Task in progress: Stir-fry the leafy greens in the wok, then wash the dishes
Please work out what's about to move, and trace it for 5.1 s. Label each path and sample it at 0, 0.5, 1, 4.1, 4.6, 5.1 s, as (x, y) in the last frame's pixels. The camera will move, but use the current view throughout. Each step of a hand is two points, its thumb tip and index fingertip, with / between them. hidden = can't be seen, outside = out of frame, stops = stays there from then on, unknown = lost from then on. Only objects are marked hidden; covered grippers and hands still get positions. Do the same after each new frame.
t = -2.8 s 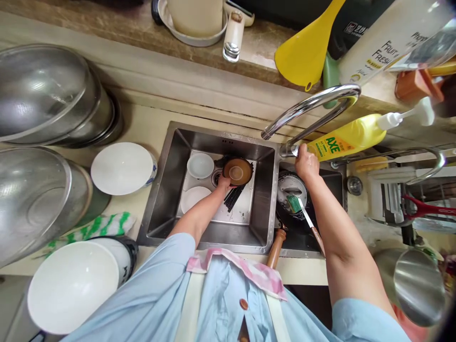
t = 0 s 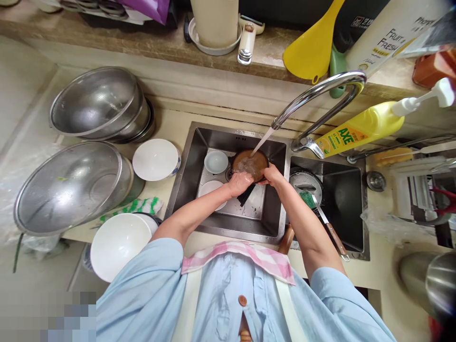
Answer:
brown bowl with dark exterior: (250, 165) (253, 166) (249, 161) hidden outside outside
chrome faucet lever: (315, 149) (306, 145) (305, 147) (312, 149) stops
right hand: (256, 171)/(256, 165) (302, 140)/(310, 138) (301, 141)/(309, 141) unknown

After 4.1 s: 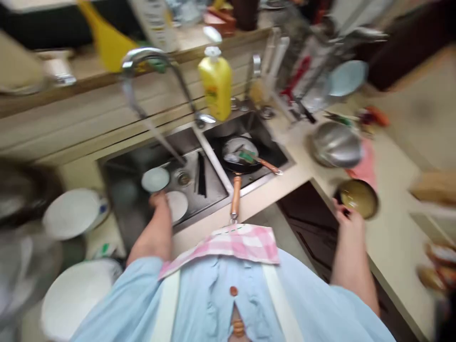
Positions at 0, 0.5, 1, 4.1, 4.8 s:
bunch of black chopsticks: (201, 175) (201, 175) hidden (159, 142) (168, 154)

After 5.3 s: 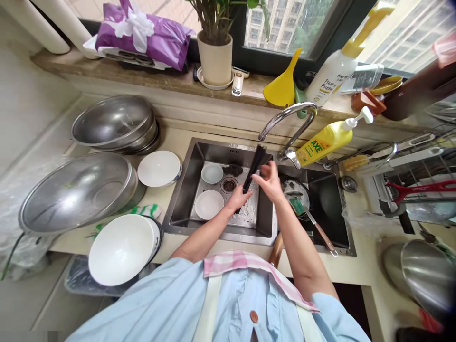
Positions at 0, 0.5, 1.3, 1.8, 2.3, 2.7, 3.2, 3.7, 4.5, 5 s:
bunch of black chopsticks: (254, 168) (276, 187) (245, 202) (244, 213) (242, 210) (236, 205) (236, 207) (240, 206) (256, 179) (282, 202)
left hand: (257, 193)/(251, 191) (231, 184)/(249, 192) (244, 203)/(245, 184) (244, 209)/(240, 199) (243, 199)/(242, 193) (241, 194)/(243, 191) (240, 190)/(242, 192) (247, 183)/(245, 192) (266, 198)/(256, 205) (259, 209)/(258, 202)
right hand: (253, 175)/(264, 164) (282, 170)/(283, 175) (244, 227)/(244, 218) (246, 238)/(237, 220) (240, 235)/(235, 229) (240, 236)/(234, 223) (235, 231)/(235, 227) (241, 241)/(242, 234) (255, 212)/(258, 206) (267, 203)/(263, 206)

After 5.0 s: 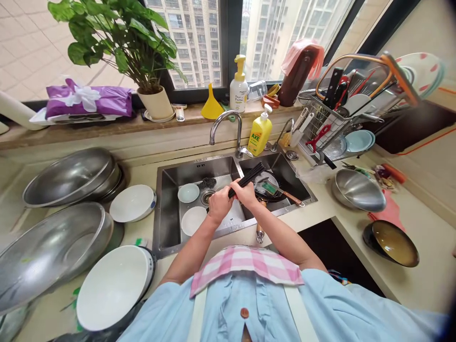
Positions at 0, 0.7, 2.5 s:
bunch of black chopsticks: (244, 181) (244, 182) (235, 174)
left hand: (232, 194)/(230, 191) (214, 185)/(224, 186) (199, 191)/(217, 187)
right hand: (232, 184)/(231, 188) (242, 173)/(241, 178) unknown

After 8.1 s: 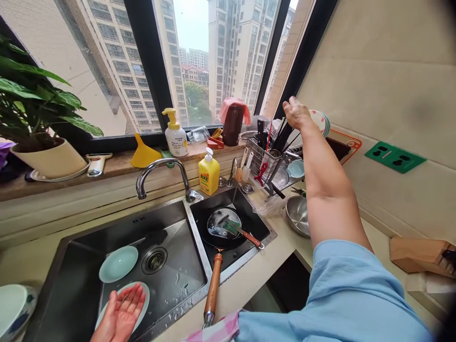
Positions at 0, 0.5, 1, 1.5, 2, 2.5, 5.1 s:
left hand: (121, 290)/(127, 291) (129, 286)/(134, 285) (139, 277)/(143, 282) outside unknown
right hand: (284, 103)/(286, 99) (277, 116)/(277, 123) (209, 196)/(206, 190) (103, 313)/(115, 295) (13, 317)/(42, 304) unknown

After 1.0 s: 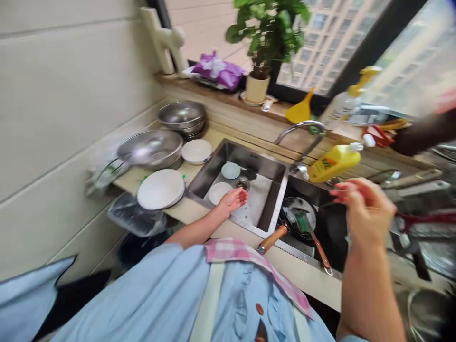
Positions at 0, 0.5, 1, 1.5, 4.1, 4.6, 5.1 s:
divided steel tray: hidden hidden hidden hidden (326, 325) (322, 276) (318, 236)
left hand: (242, 187)/(243, 192) (203, 196)/(207, 201) (163, 182)/(173, 188) (147, 177)/(158, 182) unknown
right hand: (355, 185)/(350, 176) (229, 187)/(233, 185) (205, 157)/(209, 160) unknown

